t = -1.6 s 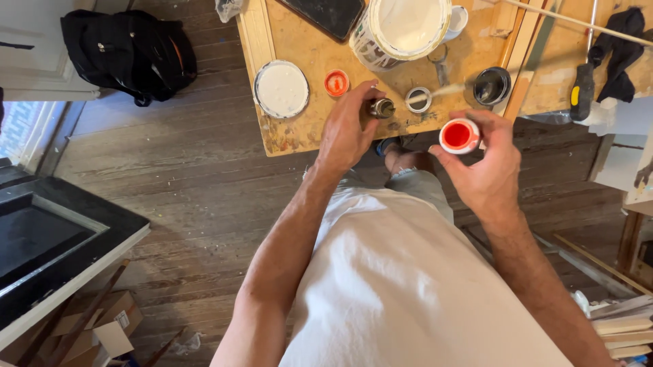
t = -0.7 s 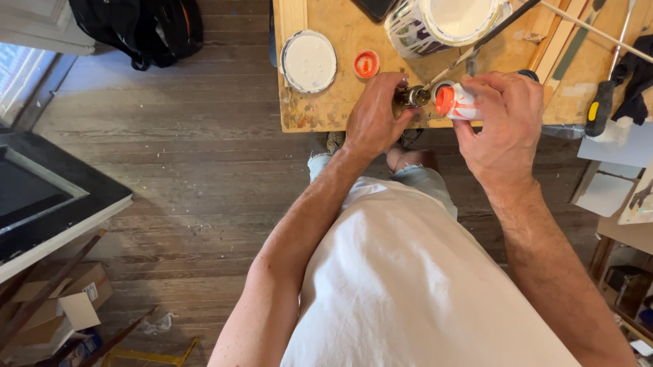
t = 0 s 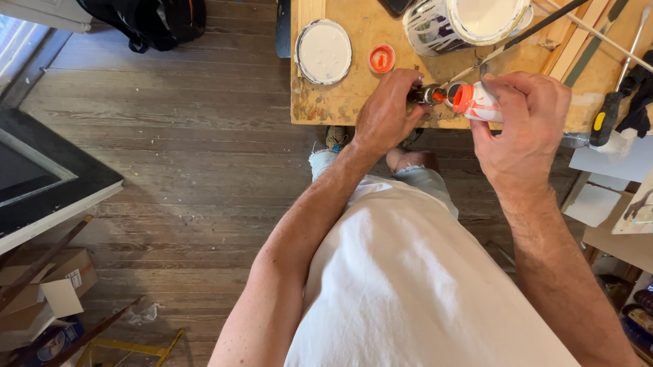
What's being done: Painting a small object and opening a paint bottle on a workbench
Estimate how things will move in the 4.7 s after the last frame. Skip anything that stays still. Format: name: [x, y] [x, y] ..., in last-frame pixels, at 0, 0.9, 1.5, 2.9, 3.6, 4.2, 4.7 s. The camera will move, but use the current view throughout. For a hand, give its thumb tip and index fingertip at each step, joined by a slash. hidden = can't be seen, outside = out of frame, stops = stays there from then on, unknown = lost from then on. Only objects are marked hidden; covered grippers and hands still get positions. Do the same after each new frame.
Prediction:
white bottle of orange paint: [479, 102] [477, 101] [476, 102] [487, 113] [496, 112] [504, 117] [542, 129]
white cap with orange paint: [382, 59] [382, 59] [382, 59] [382, 59] [382, 59] [411, 86] [557, 124]
long dark-handled paintbrush: [518, 39] [518, 42] [518, 43] [532, 32] [552, 17] stops
left hand: [425, 105]/[420, 79] [426, 105]/[421, 81] [425, 105]/[421, 81] [421, 110]/[417, 81] [416, 107]/[414, 76] [412, 104]/[428, 67] [547, 143]/[564, 117]
right hand: [483, 96]/[488, 82] [486, 102]/[488, 82] [489, 100]/[485, 82] [452, 126]/[496, 92] [461, 126]/[506, 94] [467, 129]/[510, 98] [510, 129]/[544, 107]

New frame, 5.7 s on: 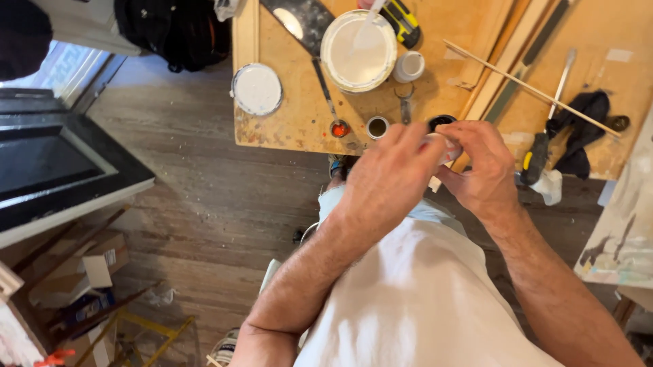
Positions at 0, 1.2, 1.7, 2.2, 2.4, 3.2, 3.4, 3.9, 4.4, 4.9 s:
white bottle of orange paint: [447, 149] [440, 23] hidden hidden hidden hidden hidden hidden hidden hidden
long dark-handled paintbrush: [323, 84] [323, 84] [346, 130] [356, 154] [357, 154] [351, 154] [346, 149] [349, 148] [342, 150] [341, 152]
left hand: [437, 164]/[434, 146] [333, 145]/[330, 112] [334, 141]/[342, 118] stops
right hand: [422, 159]/[444, 132] [445, 79]/[443, 67] [337, 129]/[340, 128] [349, 136]/[352, 136] [348, 136]/[351, 137] [344, 136]/[350, 139] [344, 133]/[351, 138] [343, 133]/[352, 140] [339, 137]/[344, 138] [344, 135]/[347, 136]

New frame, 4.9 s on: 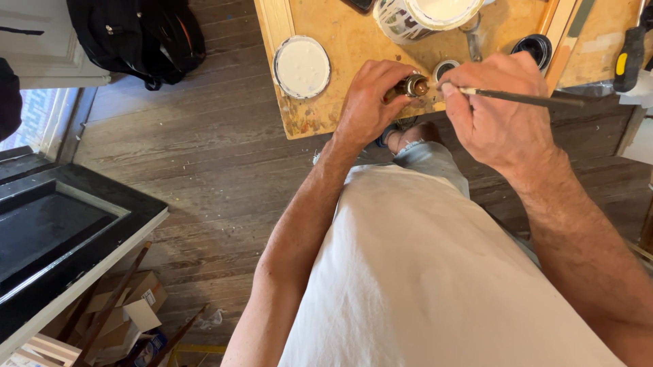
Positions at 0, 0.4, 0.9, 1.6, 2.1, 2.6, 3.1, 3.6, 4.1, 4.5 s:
long dark-handled paintbrush: [508, 96] [517, 90] [518, 86] [516, 86] [521, 78] [534, 81] [539, 62] [530, 91] [467, 113] [478, 113]
right hand: [451, 85]/[448, 86] [452, 82]/[449, 83] [451, 82]/[452, 89] [446, 84]/[445, 87] [458, 79]/[450, 93] [460, 79]/[451, 88] [478, 70]/[469, 76] [462, 86]/[456, 89] [450, 95]/[451, 96] [456, 92]/[458, 91]

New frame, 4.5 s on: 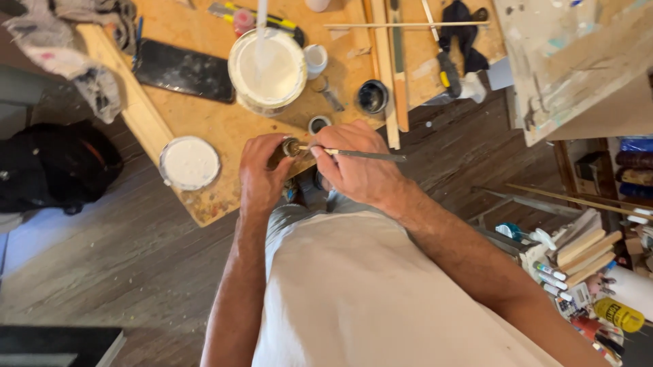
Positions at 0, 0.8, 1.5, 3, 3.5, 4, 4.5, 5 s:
small dark glass bottle: [290, 148] [362, 148] [568, 78] outside stops
long dark-handled paintbrush: [352, 153] [472, 155] outside outside outside outside outside outside
left hand: [298, 155]/[288, 136] [373, 158]/[364, 136] [569, 89]/[576, 65] outside stops
right hand: [314, 150]/[318, 148] [414, 154]/[412, 147] outside outside outside outside stops

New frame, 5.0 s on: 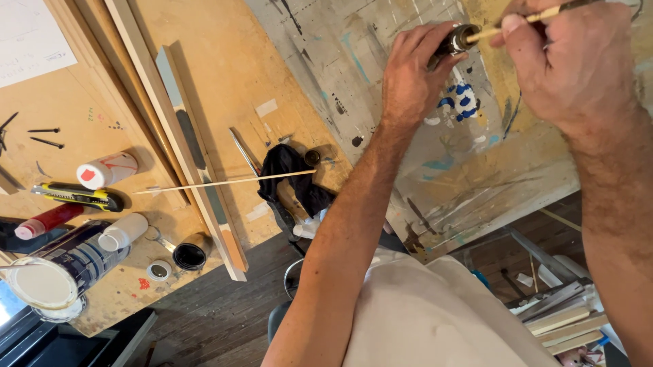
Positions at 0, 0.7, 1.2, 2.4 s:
right hand: [509, 20]/[505, 29] [516, 16]/[512, 27] [513, 20]/[510, 34] [509, 23]/[521, 32]

